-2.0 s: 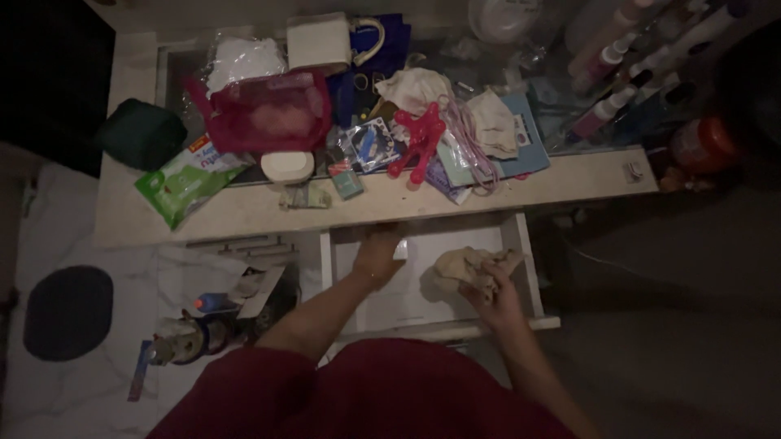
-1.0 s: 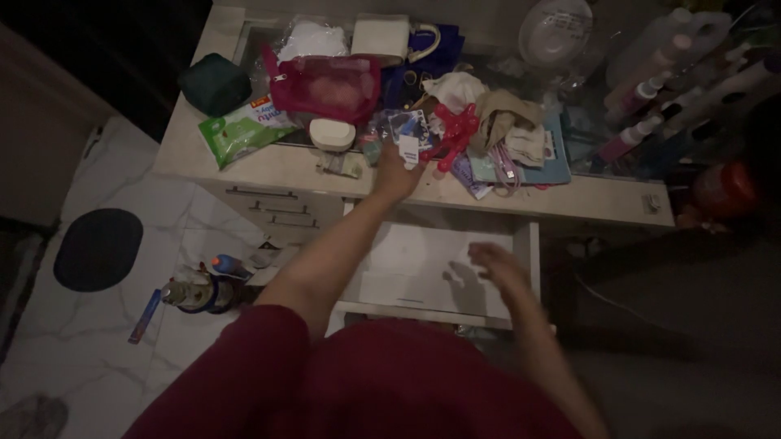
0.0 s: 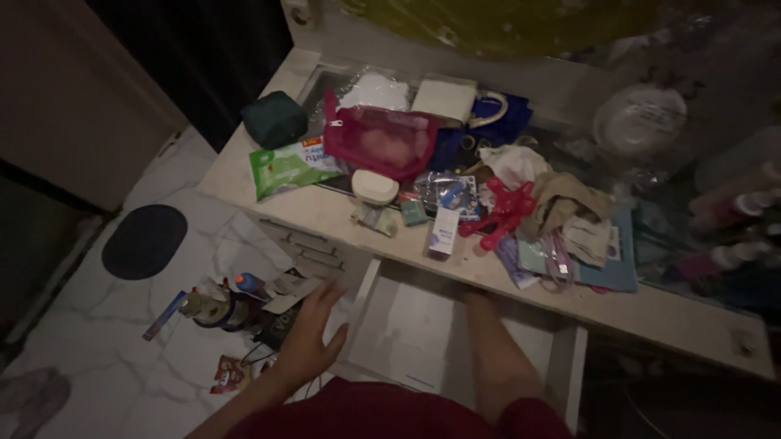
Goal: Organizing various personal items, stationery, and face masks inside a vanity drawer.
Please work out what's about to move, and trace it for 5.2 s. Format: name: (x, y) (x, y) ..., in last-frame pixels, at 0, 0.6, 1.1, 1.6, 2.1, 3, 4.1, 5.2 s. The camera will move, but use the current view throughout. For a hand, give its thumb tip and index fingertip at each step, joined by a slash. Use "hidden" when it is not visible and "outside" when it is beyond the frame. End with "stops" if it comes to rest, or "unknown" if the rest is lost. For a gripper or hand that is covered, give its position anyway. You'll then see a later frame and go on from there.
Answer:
small white and purple box: (443, 233) (443, 233) (443, 233) (443, 233) (443, 233) (442, 249) (447, 320) (438, 257)
left hand: (346, 325)/(342, 287) (352, 348)/(356, 313) (409, 349)/(421, 319) (447, 279)/(445, 269) (432, 337)/(428, 315) (460, 274)/(437, 243) (444, 278)/(466, 298) (440, 275)/(439, 252)
right hand: (469, 266)/(481, 255) (434, 303)/(442, 290) (442, 365)/(444, 329) (479, 389)/(501, 358) (479, 333)/(495, 311) (456, 356)/(471, 344) (473, 310)/(457, 291) (476, 383)/(488, 376)

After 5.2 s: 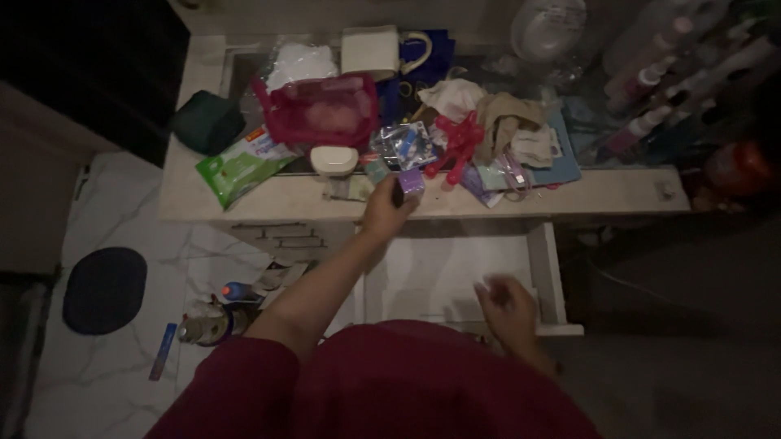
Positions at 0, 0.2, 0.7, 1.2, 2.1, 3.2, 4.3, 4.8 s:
wide white drawer: (454, 276) (454, 276) (463, 262) (452, 242) hidden hidden hidden hidden
narrow white drawer: hidden hidden hidden hidden (629, 232) (675, 284) (710, 288) (715, 295)
left hand: (417, 200)/(409, 179) (414, 204)/(406, 179) (416, 200)/(408, 161) (418, 204)/(422, 174) (553, 186)/(569, 168) (640, 241)/(661, 228) (612, 253)/(632, 241) (607, 253)/(626, 246)
right hand: (478, 285)/(487, 277) (491, 311)/(495, 316) (503, 283)/(492, 295) (490, 239)/(477, 236) (624, 231)/(607, 218) (660, 300)/(647, 311) (662, 315)/(673, 305) (668, 240)/(664, 264)

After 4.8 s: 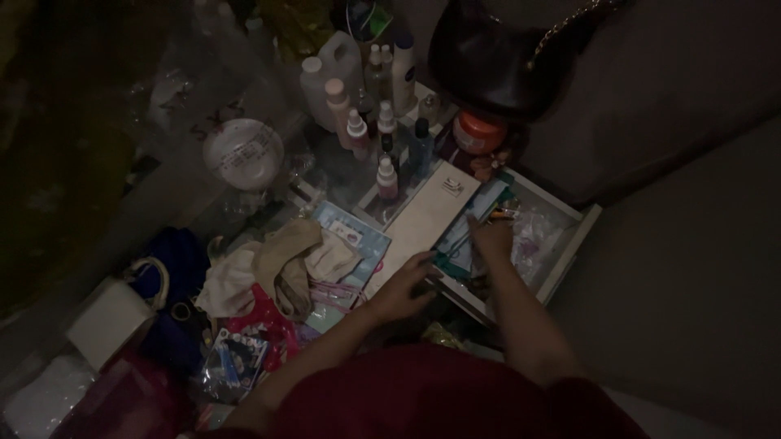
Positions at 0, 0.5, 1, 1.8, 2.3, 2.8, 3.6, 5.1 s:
teal and white face mask pack: (470, 223) (470, 222) (485, 216) (488, 247) (519, 247) (359, 259) (226, 248) (204, 213)
teal and white face mask pack: hidden hidden hidden (445, 249) (428, 257) (348, 264) (231, 275) (207, 241)
teal and white face mask pack: hidden hidden hidden hidden hidden (435, 264) (446, 245) (353, 217)
left hand: (432, 293)/(439, 275) (427, 291)/(435, 274) (426, 292)/(434, 276) (452, 256)/(470, 259) (422, 260)/(442, 253) (370, 297)/(376, 272) (243, 263)/(197, 271) (359, 235)/(352, 219)
right hand: (467, 217)/(482, 230) (463, 211)/(482, 221) (487, 221)/(485, 218) (506, 250)/(497, 241) (527, 256)/(503, 252) (442, 262)/(440, 248) (440, 257)/(463, 271) (500, 268)/(500, 262)

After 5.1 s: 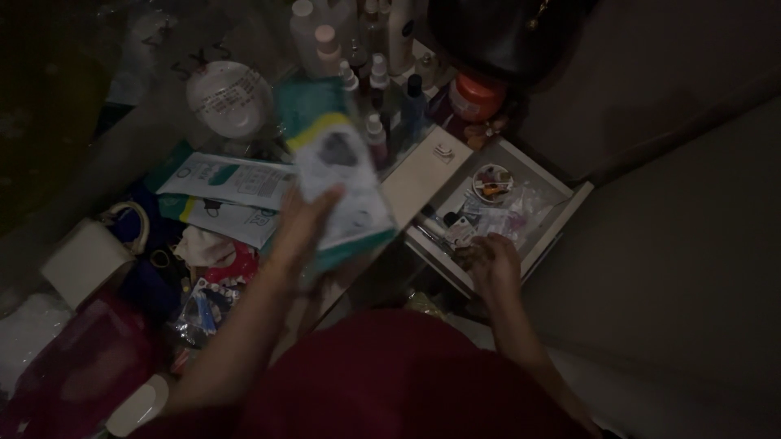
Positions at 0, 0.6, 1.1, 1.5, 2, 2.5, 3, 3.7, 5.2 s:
teal and white face mask pack: (334, 171) (254, 194) (242, 185) stops
clear bag of colorful small items: (506, 219) (506, 208) (509, 197) (519, 199) (521, 198) (498, 200) (496, 196) (301, 181) (301, 181)
clear bag with white clips: hidden hidden hidden hidden hidden hidden hidden (509, 205) (490, 183)
left hand: (340, 190)/(335, 174) (252, 210)/(166, 179) (246, 214)/(185, 179) (254, 214)/(200, 178) (265, 209)/(217, 172) (263, 211)/(220, 174) (264, 213)/(228, 176) (283, 219)/(263, 189) (352, 216)/(344, 186)
right hand: (487, 237)/(487, 231) (492, 212)/(501, 208) (492, 212)/(529, 187) (505, 214)/(538, 199) (541, 193)/(551, 186) (483, 209)/(507, 208) (503, 207)/(532, 190) (421, 211)/(435, 193) (506, 190)/(505, 186)

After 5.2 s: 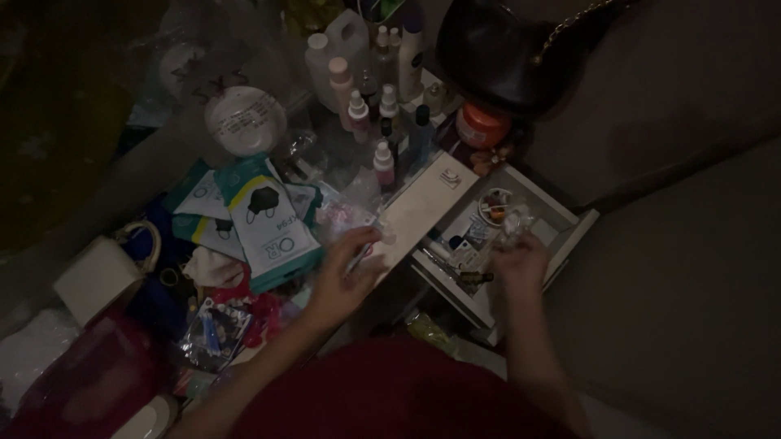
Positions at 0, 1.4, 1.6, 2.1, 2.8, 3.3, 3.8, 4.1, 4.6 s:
clear bag with white clips: (510, 226) (340, 185) (342, 171) stops
small white card of studs: (465, 255) (465, 255) (456, 266) (467, 278) (388, 232) stops
silver and blue pill strip: (480, 229) (480, 229) (480, 229) (480, 229) (480, 229) (469, 247) (473, 248) (434, 204) (415, 197)
left hand: (380, 263)/(374, 234) (348, 219)/(326, 206) (384, 270)/(387, 260) (389, 305)/(397, 293) stops
right hand: (527, 233)/(525, 229) (497, 258)/(499, 258) (466, 270)/(481, 260) (460, 277)/(473, 270) (462, 250)/(471, 234) (472, 258)/(483, 251) (477, 256)/(483, 253) (437, 220)/(444, 216) (478, 239)/(479, 229)

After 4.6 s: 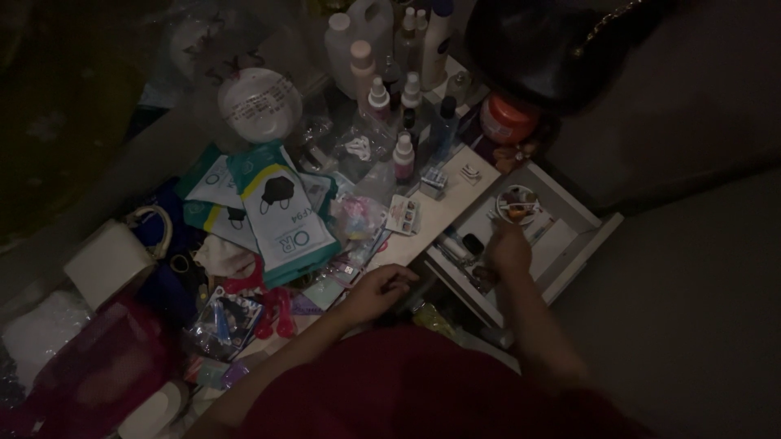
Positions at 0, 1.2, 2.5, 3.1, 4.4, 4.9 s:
small silver pill strip: (495, 219) (455, 208) (438, 211) stops
keys with olive keychain: (483, 277) hidden (482, 281) (495, 264) (499, 219) (485, 203)
right hand: (495, 229)/(496, 218) (459, 207)/(473, 203) (486, 284)/(499, 285) (508, 249)/(505, 251) (499, 213)/(496, 205) (505, 204)/(490, 190)

